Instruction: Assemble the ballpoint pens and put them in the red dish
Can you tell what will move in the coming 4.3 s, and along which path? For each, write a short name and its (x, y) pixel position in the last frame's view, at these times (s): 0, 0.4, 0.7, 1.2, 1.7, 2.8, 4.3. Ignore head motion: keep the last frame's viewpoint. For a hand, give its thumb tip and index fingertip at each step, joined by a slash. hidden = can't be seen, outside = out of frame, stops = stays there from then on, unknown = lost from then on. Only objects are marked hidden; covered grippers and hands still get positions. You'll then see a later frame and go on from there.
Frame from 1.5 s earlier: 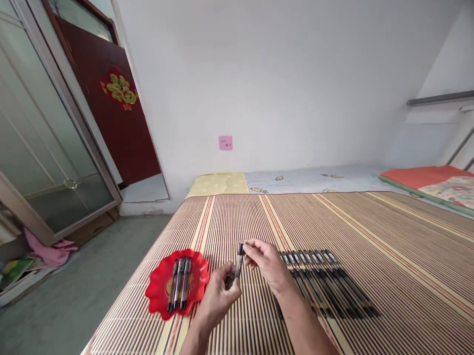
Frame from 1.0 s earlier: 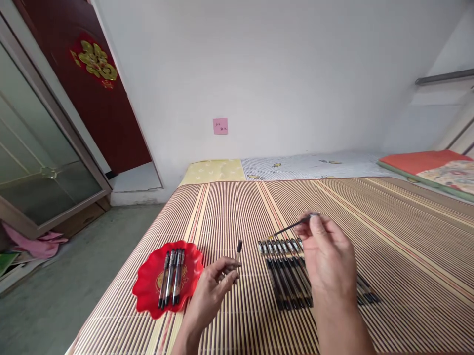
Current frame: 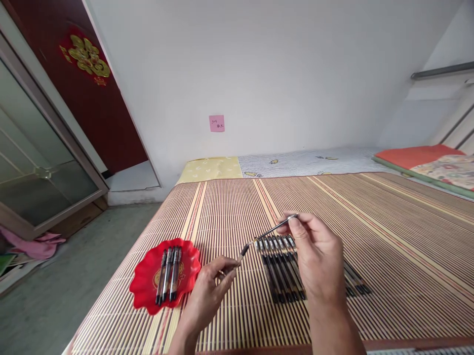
clear and black pen barrel: (238, 262) (242, 265) (249, 263) (249, 267) (252, 269) (252, 272) (230, 249)
thin black ink refill: (273, 229) (275, 233) (262, 236) (256, 240) (261, 241) (261, 245) hidden
left hand: (237, 270)/(240, 269) (241, 272)/(248, 268) (245, 277)/(250, 273) (248, 280)/(251, 276) (252, 281)/(254, 280) (254, 281)/(253, 281) (232, 262)/(229, 264)
right hand: (290, 217)/(283, 215) (288, 219)/(282, 216) (268, 229)/(258, 220) (264, 230)/(252, 224) (263, 231)/(257, 234) (259, 239)/(256, 241) (259, 243)/(250, 243)

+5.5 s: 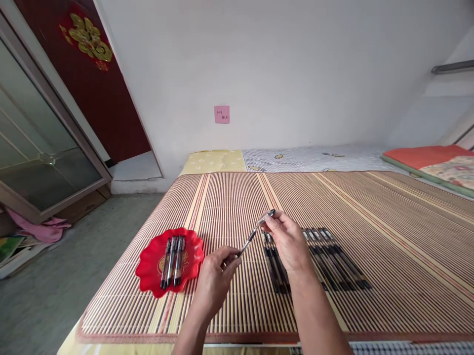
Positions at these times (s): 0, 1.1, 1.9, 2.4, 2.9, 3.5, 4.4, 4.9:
clear and black pen barrel: (244, 248) (243, 245) (168, 254) (169, 254) (170, 252) (168, 255) (168, 259) (167, 262)
clear and black pen cap: (267, 216) (249, 224) (168, 246) (169, 246) (171, 240) (169, 246) stops
left hand: (240, 258)/(244, 255) (241, 256)/(243, 258) (172, 263)/(170, 273) (174, 265)/(170, 271) (171, 261)/(170, 270) (174, 265)/(169, 270) unknown
right hand: (267, 217)/(265, 216) (245, 232)/(244, 233) (241, 240)/(241, 241) (241, 241)/(240, 243) (240, 243)/(240, 244) (240, 242)/(241, 244) (284, 218)/(280, 220) unknown

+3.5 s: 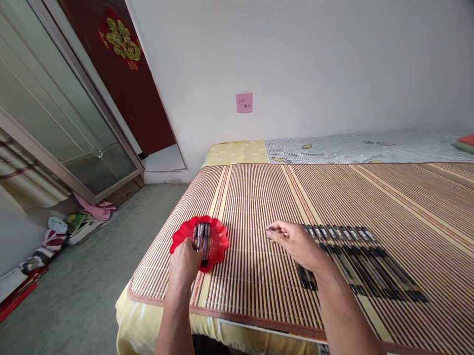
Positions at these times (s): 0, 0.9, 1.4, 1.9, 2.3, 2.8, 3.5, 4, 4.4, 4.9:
clear and black pen barrel: (300, 273) (300, 273) (300, 273) (300, 273) (300, 273) (300, 273) (299, 260) (287, 264) (273, 261) (273, 255)
clear and black pen cap: (292, 228) (292, 228) (292, 228) (292, 228) (292, 228) (292, 228) (285, 247) (271, 244) (274, 238) (283, 234)
right hand: (266, 232)/(265, 234) (316, 211)/(310, 213) unknown

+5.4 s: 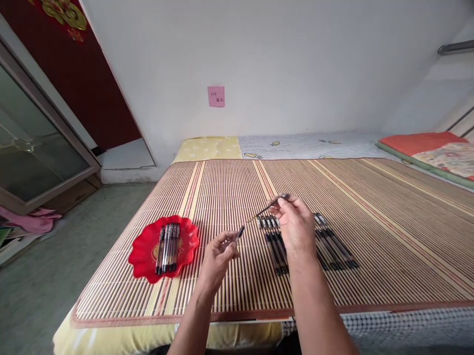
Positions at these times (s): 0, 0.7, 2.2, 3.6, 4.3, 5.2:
clear and black pen barrel: (234, 242) (236, 241) (240, 254) (242, 252) (243, 251) (225, 245)
thin black ink refill: (270, 206) (268, 209) (251, 227) (249, 226) (247, 225) hidden
left hand: (237, 242)/(239, 237) (239, 243)/(241, 236) (248, 247)/(249, 239) (247, 244)/(249, 240) (248, 245)/(244, 241) (232, 236)/(227, 233)
right hand: (279, 199)/(281, 198) (277, 198)/(280, 197) (249, 219)/(248, 224) (250, 218)/(243, 219) (246, 218)/(244, 224) (251, 232)/(251, 227)

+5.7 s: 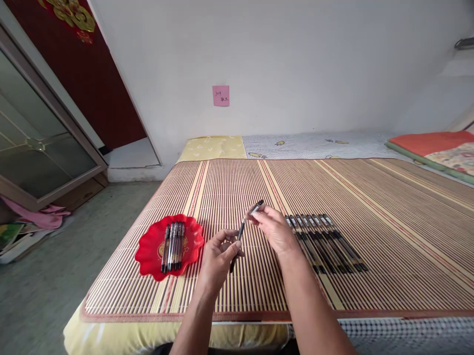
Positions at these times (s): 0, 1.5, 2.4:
clear and black pen barrel: (238, 244) hidden (168, 242)
clear and black pen cap: (256, 207) hidden (169, 233)
right hand: (252, 212)/(250, 211) (244, 219)/(241, 218) (241, 222)/(238, 222)

